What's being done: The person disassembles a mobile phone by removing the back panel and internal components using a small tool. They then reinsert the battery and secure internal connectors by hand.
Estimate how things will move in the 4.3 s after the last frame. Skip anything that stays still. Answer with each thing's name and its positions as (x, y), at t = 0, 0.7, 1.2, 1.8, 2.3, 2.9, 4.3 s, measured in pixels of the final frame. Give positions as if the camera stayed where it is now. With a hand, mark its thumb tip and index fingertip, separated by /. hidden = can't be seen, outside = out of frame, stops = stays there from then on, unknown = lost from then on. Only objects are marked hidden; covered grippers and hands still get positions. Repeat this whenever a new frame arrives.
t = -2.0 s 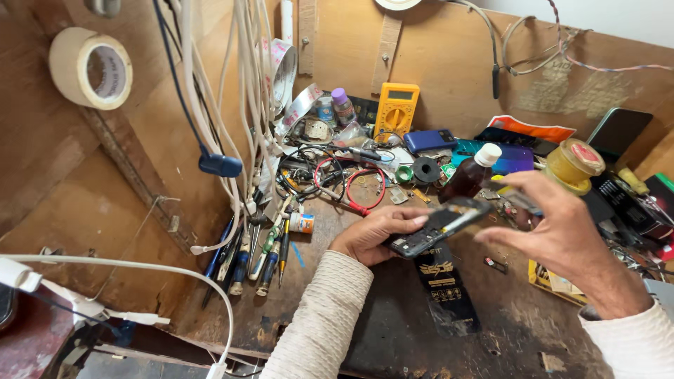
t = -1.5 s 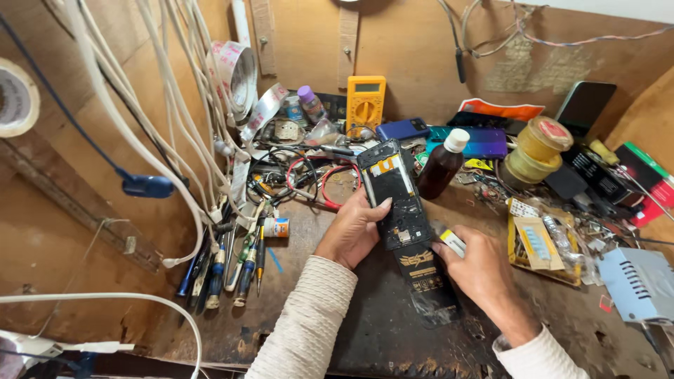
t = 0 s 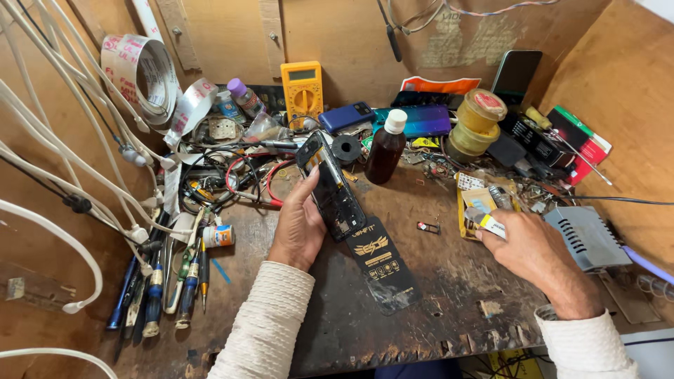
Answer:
black smartphone with exposed internals: (331, 186) (329, 187) (316, 187) (310, 191) (311, 189) (314, 193) (319, 193)
flat metal pry tool with white and yellow label: (489, 223) (525, 206) (379, 236) (338, 210) (338, 206) (340, 207) (350, 219)
left hand: (315, 171)/(325, 164) (315, 168)/(325, 161) (310, 168)/(318, 154) (290, 164)/(315, 158) (295, 166)/(313, 159) (298, 167)/(313, 160) (303, 171)/(314, 163)
right hand: (480, 234)/(490, 226) (503, 204)/(505, 205) (372, 212)/(366, 214) (329, 204)/(327, 197) (326, 201)/(327, 191) (331, 202)/(332, 194) (340, 219)/(339, 213)

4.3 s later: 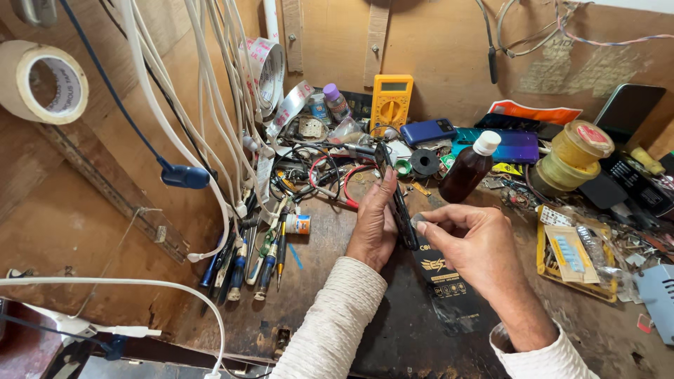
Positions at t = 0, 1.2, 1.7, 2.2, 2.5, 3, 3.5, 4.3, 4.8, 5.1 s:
flat metal pry tool with white and yellow label: (430, 228) (430, 239) (435, 247) (434, 241) (440, 249) (436, 253) (427, 241) (424, 238) (424, 245) (422, 236)
left hand: (388, 174)/(397, 168) (388, 175)/(398, 171) (388, 175)/(396, 179) (389, 178)/(396, 176) (390, 177)/(397, 175) (394, 173)/(399, 188) (393, 174)/(401, 181) (381, 173)/(400, 176) (384, 172)/(402, 176) (387, 175)/(405, 177)
right hand: (420, 227)/(418, 220) (421, 234)/(419, 229) (421, 235)/(419, 233) (420, 237)/(419, 230) (420, 238)/(421, 229) (422, 237)/(421, 238) (415, 234)/(414, 233) stops

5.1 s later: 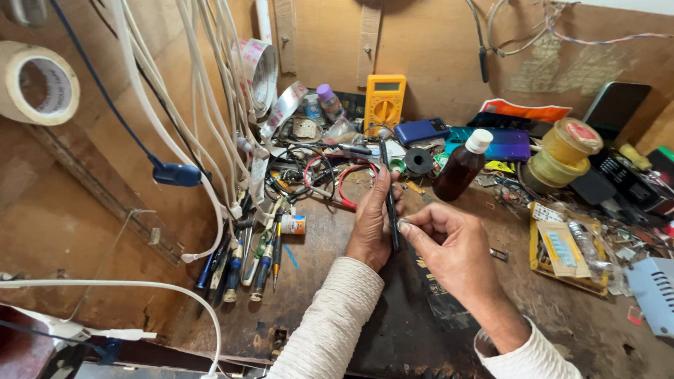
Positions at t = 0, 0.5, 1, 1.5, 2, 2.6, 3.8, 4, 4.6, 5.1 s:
black smartphone with exposed internals: (390, 197) (391, 197) (392, 198) (394, 199) (393, 198) (396, 198) (400, 192) stops
flat metal pry tool with white and yellow label: (416, 234) (418, 249) (418, 250) (428, 247) (429, 252) (439, 245) (450, 234) (450, 237) (454, 242) (458, 245)
left hand: (381, 174)/(399, 176) (385, 173)/(401, 176) (387, 173)/(401, 178) (391, 173)/(396, 188) (391, 173)/(399, 179) (391, 169)/(399, 181) (390, 184)/(379, 177) (391, 184)/(377, 178) (384, 185)/(377, 179) (380, 184)/(381, 178)
right hand: (403, 228)/(405, 228) (409, 229)/(410, 236) (408, 231)/(407, 236) (411, 231)/(416, 232) (411, 233)/(419, 233) (429, 221)/(426, 223) (440, 211)/(440, 212) (438, 211)/(439, 212) (443, 214)/(443, 217) (446, 218)/(445, 221)

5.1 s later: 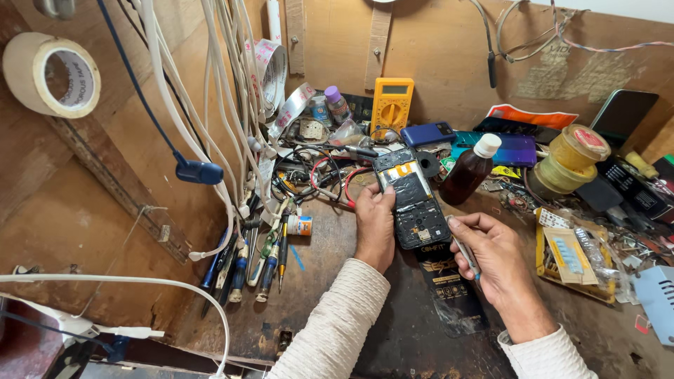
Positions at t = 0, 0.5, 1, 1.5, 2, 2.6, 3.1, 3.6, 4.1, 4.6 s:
black smartphone with exposed internals: (412, 199) (413, 198) (414, 199) (415, 201) (420, 203) (423, 204) (432, 231) (430, 260) (426, 271) (420, 266)
flat metal pry tool with white and yellow label: (467, 251) (474, 255) (481, 251) (484, 253) (491, 258) (495, 257) (510, 256) (506, 251) (506, 252) (489, 267)
left hand: (390, 187)/(390, 181) (390, 185)/(396, 179) (391, 186)/(396, 182) (394, 185)/(400, 177) (396, 181)/(409, 183) (396, 182)/(411, 184) (404, 184)/(384, 175) (421, 295)/(437, 225) (425, 298)/(404, 234) (432, 295)/(399, 233)
right hand: (455, 223)/(453, 226) (462, 219)/(459, 230) (456, 229)/(456, 237) (460, 230)/(458, 239) (469, 229)/(468, 236) (473, 231)/(473, 238) (488, 233)/(490, 240) (478, 233)/(480, 240) (477, 233)/(476, 247) (462, 243)/(458, 248)

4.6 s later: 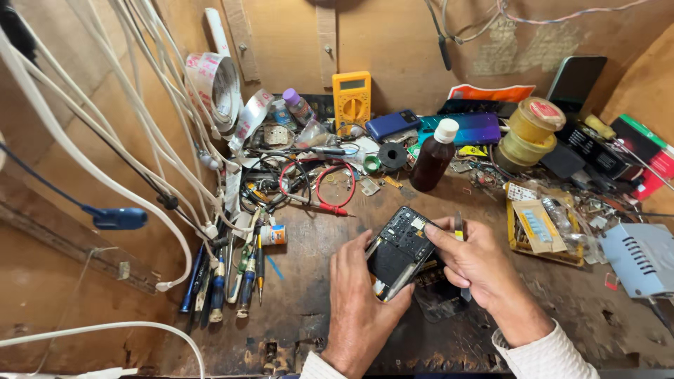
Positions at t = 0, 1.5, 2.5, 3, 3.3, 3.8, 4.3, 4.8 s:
black smartphone with exposed internals: (394, 259) (392, 250) (394, 244) (392, 237) (392, 235) (392, 235) (389, 238) (395, 233)
flat metal pry tool with white and yellow label: (461, 248) (468, 226) (449, 252) (453, 246) (460, 239) (461, 206) (444, 234) (442, 239)
left hand: (407, 287)/(366, 231) (387, 251)/(385, 224) (406, 278)/(375, 228) (404, 252)/(385, 223) (401, 258)/(388, 233) (405, 266)/(386, 235) (403, 265)/(362, 215) (408, 255)/(356, 216)
right hand: (432, 229)/(429, 234) (447, 211)/(442, 232) (421, 256)/(445, 248) (437, 237)/(445, 231) (448, 232)/(451, 222) (456, 205)/(452, 189) (439, 228)/(435, 232) (411, 233)/(417, 244)

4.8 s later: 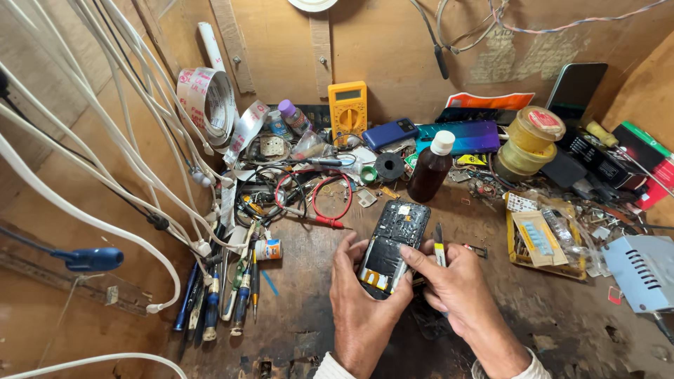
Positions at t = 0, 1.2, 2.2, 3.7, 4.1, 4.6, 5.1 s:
black smartphone with exposed internals: (392, 251) (385, 253) (381, 254) (378, 263) (352, 274) (330, 301) (330, 301)
flat metal pry tool with white and yellow label: (440, 256) hidden (420, 262) (466, 230) (440, 216) (430, 222) (429, 244)
left hand: (405, 274)/(351, 233) (404, 284)/(353, 232) (403, 284)/(354, 235) (401, 289)/(358, 238) (396, 281)/(350, 241) (319, 289)/(309, 276) (221, 306)/(218, 296)
right hand: (409, 250)/(415, 261) (452, 236)/(434, 255) (417, 257)/(419, 256) (458, 230)/(461, 224) (441, 214)/(435, 204) (428, 220)/(425, 203) (296, 283)/(285, 272)

